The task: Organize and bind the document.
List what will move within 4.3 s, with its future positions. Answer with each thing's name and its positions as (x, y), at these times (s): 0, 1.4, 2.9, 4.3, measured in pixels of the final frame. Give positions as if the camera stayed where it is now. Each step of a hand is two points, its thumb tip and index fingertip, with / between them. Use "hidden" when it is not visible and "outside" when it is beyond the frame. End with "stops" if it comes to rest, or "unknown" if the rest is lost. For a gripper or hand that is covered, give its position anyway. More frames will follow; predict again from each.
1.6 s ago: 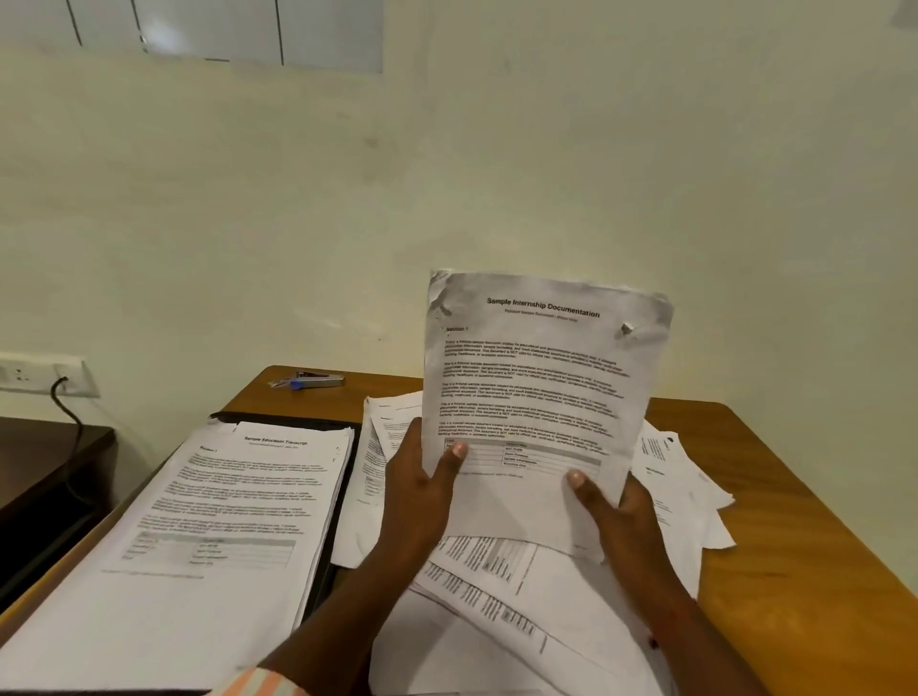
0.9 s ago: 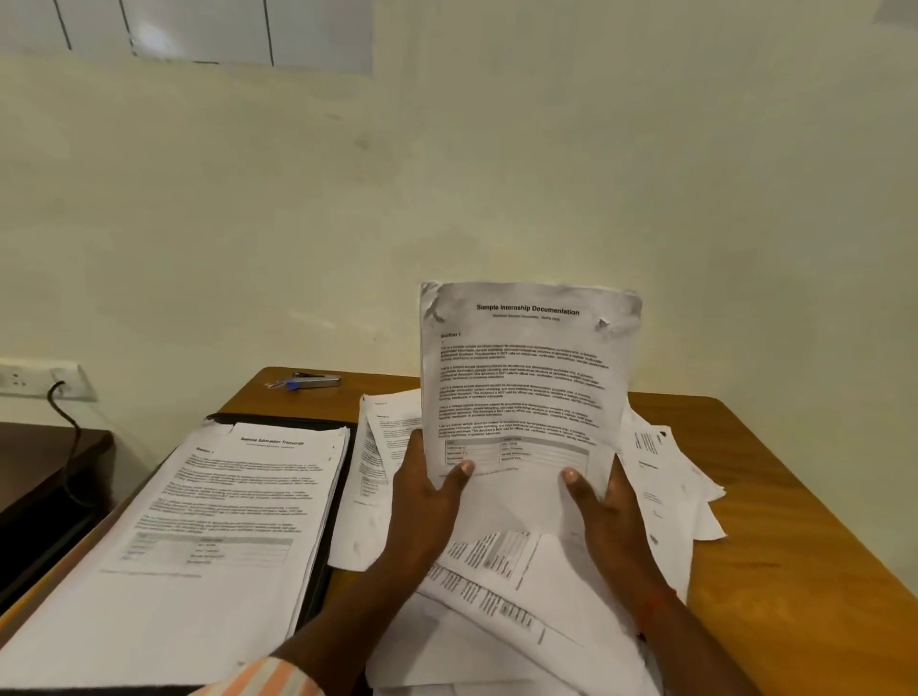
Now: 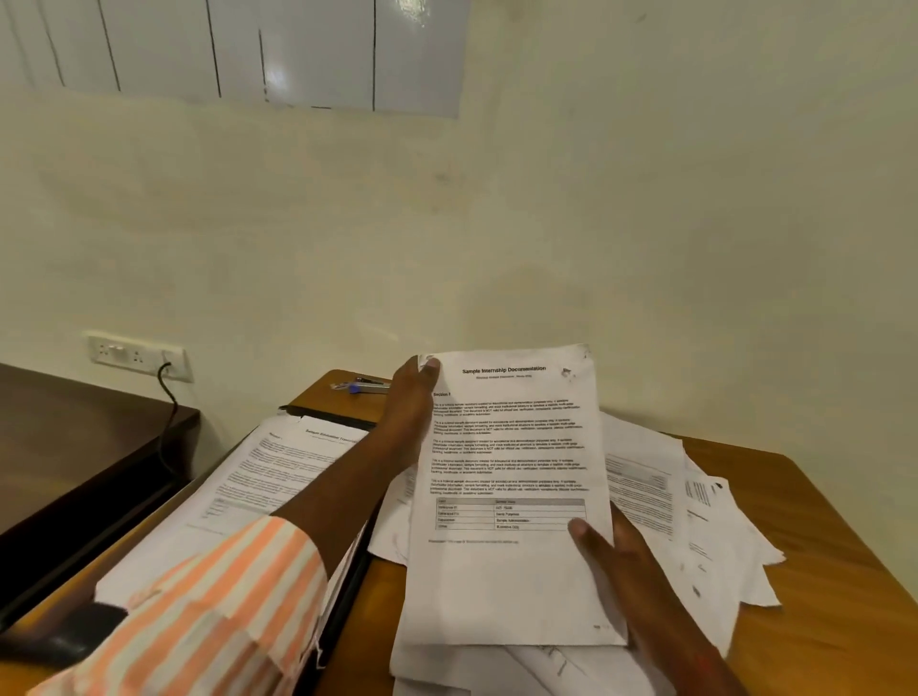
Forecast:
printed document set with title page: (512, 491) (451, 534) (437, 531) (450, 549)
small blue and silver stapler: (370, 385) (370, 385) (381, 409) (374, 430)
left hand: (433, 361)/(447, 374) (372, 426)/(375, 429) (379, 411)/(379, 410) (406, 433)/(399, 435)
right hand: (570, 521)/(572, 481) (474, 403)/(478, 410) (386, 424)/(391, 399) (399, 426)/(407, 421)

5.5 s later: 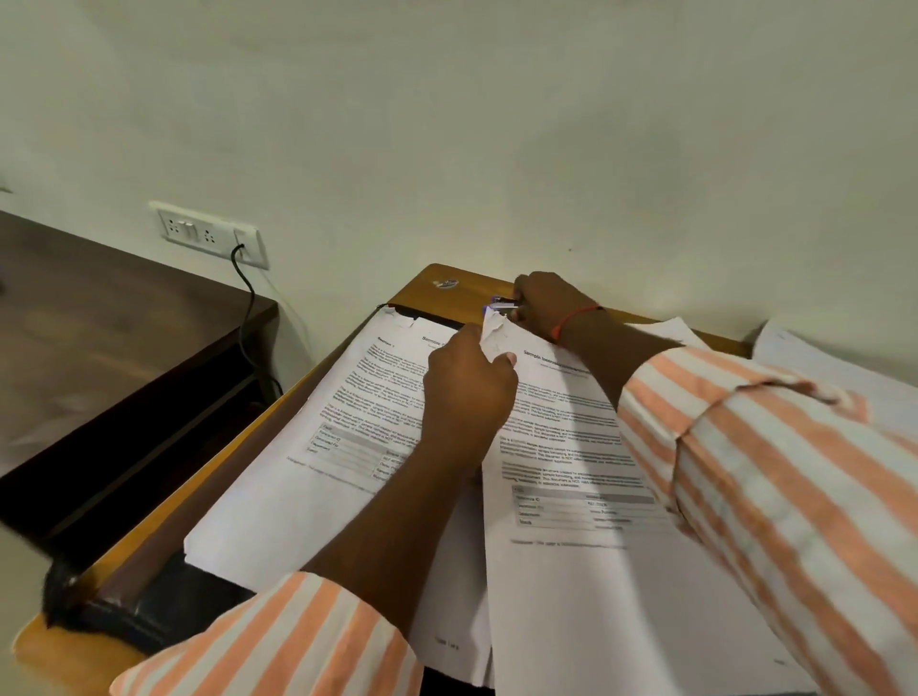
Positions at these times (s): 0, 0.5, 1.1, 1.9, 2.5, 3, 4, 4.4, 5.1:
printed document set with title page: (591, 495) (568, 485) (641, 484) (391, 475) (410, 483) (401, 451) stops
small blue and silver stapler: (506, 306) (493, 286) stops
loose printed sheet with table: hidden hidden hidden (866, 608) (866, 608) (876, 616) outside hidden hidden
left hand: (509, 346)/(480, 326) (507, 343)/(474, 321) (544, 296)/(515, 300) (320, 397)/(312, 396) (351, 388)/(325, 368) (645, 499)/(618, 454) (631, 447)/(622, 409) (676, 435)/(687, 401) (616, 425)/(584, 381)
right hand: (512, 306)/(522, 296) (522, 294)/(518, 282) (702, 424)/(684, 407) (488, 477)/(511, 447) (536, 452)/(538, 431) (761, 528)/(818, 480) (726, 563)/(738, 461) (682, 573)/(688, 461) (707, 534)/(717, 466)

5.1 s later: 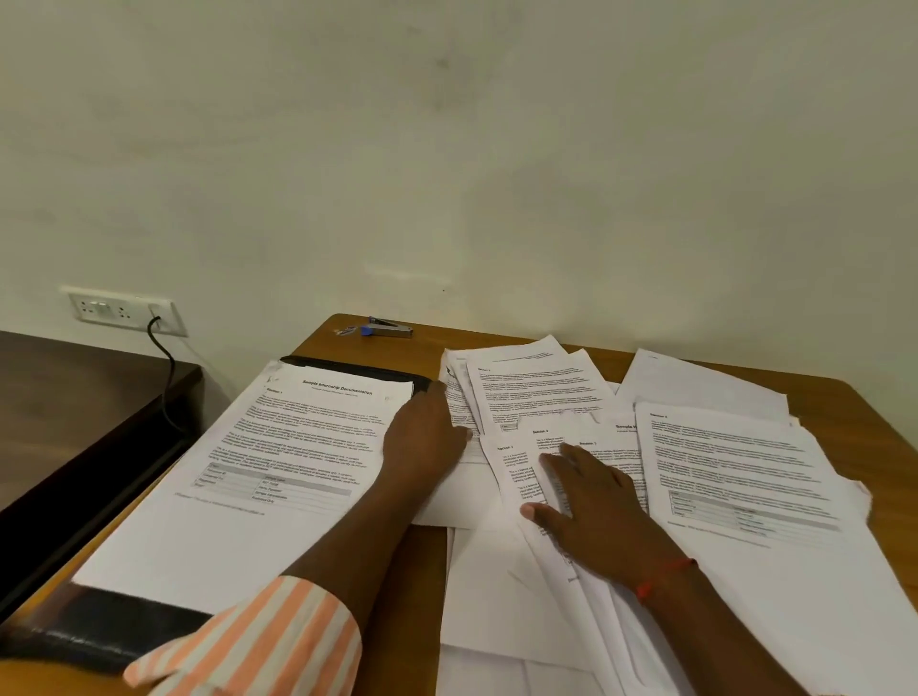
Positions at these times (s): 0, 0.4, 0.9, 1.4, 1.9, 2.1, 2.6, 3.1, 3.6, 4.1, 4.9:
bundle of printed sheets with title page: hidden hidden hidden hidden (466, 335) (446, 327) (483, 373) (570, 438) (594, 424) (589, 428) (607, 405)
left hand: (472, 429)/(447, 397) (468, 422)/(442, 401) (447, 417)/(435, 386) (460, 420)/(444, 390) (396, 352)/(401, 331) (360, 345)/(365, 331) (436, 363)/(442, 361) (498, 402)/(502, 406) (476, 408)/(484, 410) (482, 407)/(483, 396) (343, 344)/(342, 338)
right hand: (526, 498)/(544, 447) (527, 498)/(545, 446) (503, 508)/(516, 447) (485, 513)/(488, 483) (492, 507)/(495, 471) (502, 468)/(518, 428) (617, 408)/(606, 390) (623, 435)/(621, 413) (650, 435)/(651, 417) (645, 438)/(644, 419) (659, 428)/(660, 408)

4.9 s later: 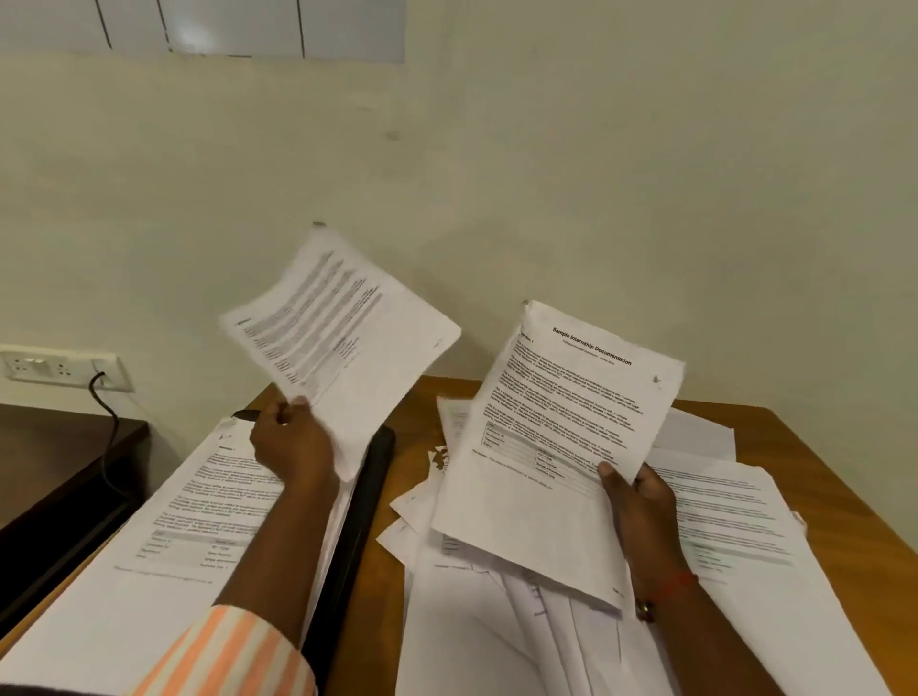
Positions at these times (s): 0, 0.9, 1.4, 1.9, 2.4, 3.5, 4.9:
bundle of printed sheets with title page: (556, 445) (565, 453) (549, 463) (536, 473) (590, 456) (584, 477) (559, 462)
single printed sheet: (341, 342) (457, 401) hidden hidden hidden hidden hidden
single printed sheet: hidden hidden hidden hidden (475, 424) (463, 418) (475, 392)
left hand: (299, 398)/(298, 392) (418, 414)/(425, 416) (466, 424)/(475, 423) (471, 439)/(479, 425) (462, 436)/(468, 443) (412, 419)/(415, 423) (462, 439)/(471, 428)
right hand: (604, 465)/(604, 445) (619, 460)/(618, 444) (602, 467)/(605, 444) (585, 474)/(597, 446) (643, 467)/(650, 451) (642, 475)/(649, 462) (620, 465)/(619, 444)

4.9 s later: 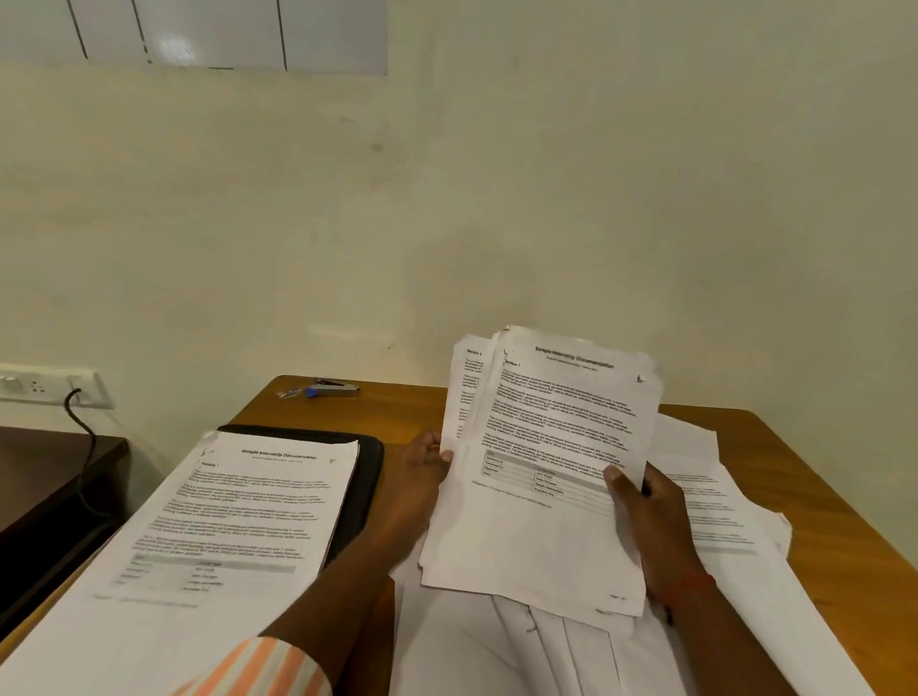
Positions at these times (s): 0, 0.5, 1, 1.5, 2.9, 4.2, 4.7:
bundle of printed sheets with title page: (548, 471) (550, 474) (542, 482) (539, 486) (527, 421) (416, 408) (408, 407)
left hand: (450, 449)/(460, 438) (451, 455)/(447, 435) (455, 481)/(449, 434) (447, 465)/(442, 432) (451, 426)/(436, 405) (389, 434)/(375, 429) (384, 440)/(372, 427)
right hand: (609, 472)/(608, 450) (614, 476)/(618, 453) (605, 485)/(609, 457) (602, 492)/(604, 456) (573, 479)/(580, 448) (560, 486)/(588, 470) (477, 545)/(503, 497)

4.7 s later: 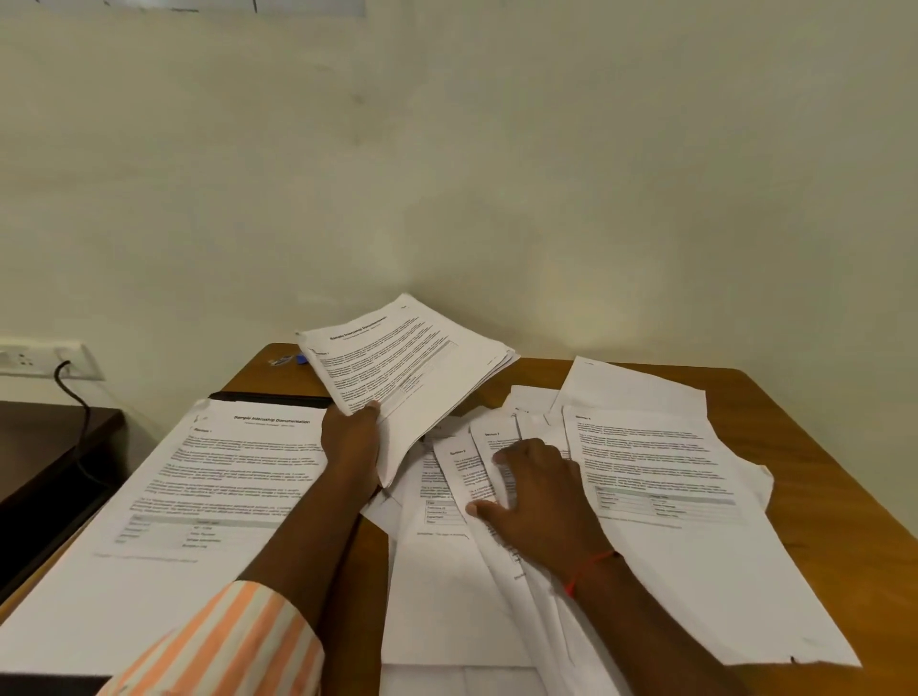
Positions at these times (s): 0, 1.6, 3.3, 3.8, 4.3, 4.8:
bundle of printed sheets with title page: (399, 370) (471, 387) (502, 424) (490, 433) (493, 435) (489, 417)
left hand: (376, 403)/(364, 390) (424, 399)/(419, 379) (452, 411)/(444, 364) (446, 430)/(436, 408) (444, 432)/(434, 410) (445, 419)/(437, 398)

